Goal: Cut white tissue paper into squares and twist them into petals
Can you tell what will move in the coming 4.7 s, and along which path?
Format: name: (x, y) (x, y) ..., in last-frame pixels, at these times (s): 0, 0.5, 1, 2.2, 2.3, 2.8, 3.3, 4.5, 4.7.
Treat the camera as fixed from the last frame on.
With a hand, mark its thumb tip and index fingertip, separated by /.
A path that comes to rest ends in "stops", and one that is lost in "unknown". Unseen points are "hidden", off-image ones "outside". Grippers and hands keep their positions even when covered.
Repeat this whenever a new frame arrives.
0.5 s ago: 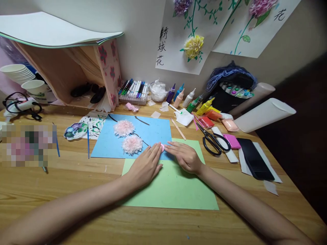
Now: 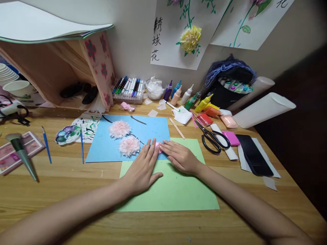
left hand: (164, 174)/(161, 148) (156, 171)/(159, 150) (155, 167)/(156, 151) (156, 164)/(156, 145) (156, 164)/(156, 145) (151, 161)/(154, 143) (145, 162)/(153, 147) (144, 161)/(150, 157) (144, 161)/(151, 153)
right hand: (169, 157)/(158, 148) (165, 157)/(155, 145) (163, 157)/(152, 146) (166, 160)/(156, 148) (167, 159)/(157, 147) (167, 161)/(155, 151) (159, 161)/(150, 145) (166, 164)/(154, 151) (169, 161)/(157, 151)

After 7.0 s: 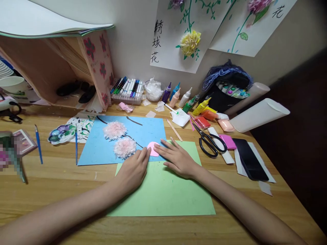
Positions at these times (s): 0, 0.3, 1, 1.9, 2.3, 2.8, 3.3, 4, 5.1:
right hand: (162, 165)/(153, 149) (162, 161)/(154, 145) (164, 158)/(159, 140) (169, 157)/(160, 146) (169, 160)/(157, 151) (161, 164)/(156, 142) (159, 155)/(152, 141) (158, 162)/(151, 146) (156, 159)/(151, 144)

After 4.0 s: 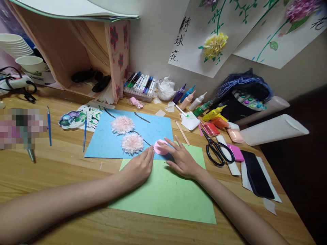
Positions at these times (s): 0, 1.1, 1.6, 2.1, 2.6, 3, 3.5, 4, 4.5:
left hand: (148, 162)/(154, 151) (149, 162)/(155, 151) (149, 161)/(155, 154) (150, 161)/(155, 156) stops
right hand: (165, 161)/(159, 144) (163, 158)/(159, 143) (167, 159)/(157, 147) (175, 165)/(159, 154) (176, 164)/(164, 151) (177, 162)/(166, 153) (172, 163)/(164, 146) (173, 167)/(163, 153) (177, 166)/(166, 155)

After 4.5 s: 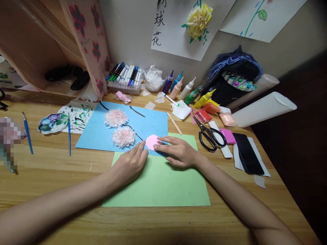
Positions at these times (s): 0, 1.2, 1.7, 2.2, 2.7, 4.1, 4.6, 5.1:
blue card with paper flowers: (124, 128) (124, 128) (124, 128) (124, 128) (124, 128) (152, 114) (149, 114) (148, 87)
pink clay disc: (153, 142) (158, 143) hidden hidden hidden (139, 145) (134, 143) (127, 126)
left hand: (142, 156)/(145, 153) (164, 142)/(156, 126) (170, 154)/(166, 135) (179, 145)/(165, 122) (177, 145)/(166, 124) (129, 139)/(133, 142) (134, 149)/(133, 144) (94, 141)/(119, 125)
right hand: (168, 158)/(156, 148) (169, 144)/(164, 129) (169, 144)/(164, 130) (172, 145)/(166, 128) (175, 143)/(165, 130) (183, 141)/(180, 134) (175, 143)/(173, 137) (184, 116)/(179, 108)

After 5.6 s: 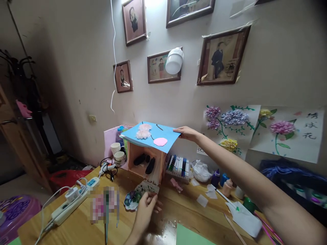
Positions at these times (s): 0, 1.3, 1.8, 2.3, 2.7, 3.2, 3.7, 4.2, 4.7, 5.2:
left hand: (158, 193)/(157, 196) (168, 214)/(169, 216) (194, 234)/(192, 232) outside outside outside outside outside (281, 232)/(268, 240) outside
right hand: (172, 130)/(174, 133) (202, 154)/(197, 152) unknown

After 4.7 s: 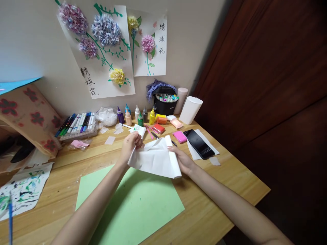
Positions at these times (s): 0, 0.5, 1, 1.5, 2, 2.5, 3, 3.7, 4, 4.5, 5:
thin flattened white tissue roll: (173, 157) (175, 164) (184, 150) (175, 144) stops
white tissue sheet: (158, 158) (159, 160) (145, 138) (129, 149) (157, 154) (121, 159) (119, 158) (122, 154) (123, 154) (123, 161) (123, 160)
white tissue sheet: (139, 158) (140, 153) (113, 151) (107, 161) (67, 183) (76, 171) stops
left hand: (139, 132)/(134, 142) (145, 150)/(137, 150) (126, 141)/(120, 145) (126, 144)/(121, 150) (90, 177)/(76, 187) (105, 156)/(110, 157) (113, 157)/(116, 155) (108, 156)/(114, 153) (109, 157)/(113, 154) (108, 162)/(113, 158) (107, 158)/(109, 149)
right hand: (167, 147)/(164, 147) (171, 142)/(167, 141) (181, 127)/(180, 129) (131, 157)/(124, 138) (153, 148)/(150, 154) (118, 159)/(117, 149) (125, 158)/(119, 154) (132, 149)/(133, 136) (133, 149)/(134, 135) (130, 155)/(131, 140) (132, 156)/(132, 154)

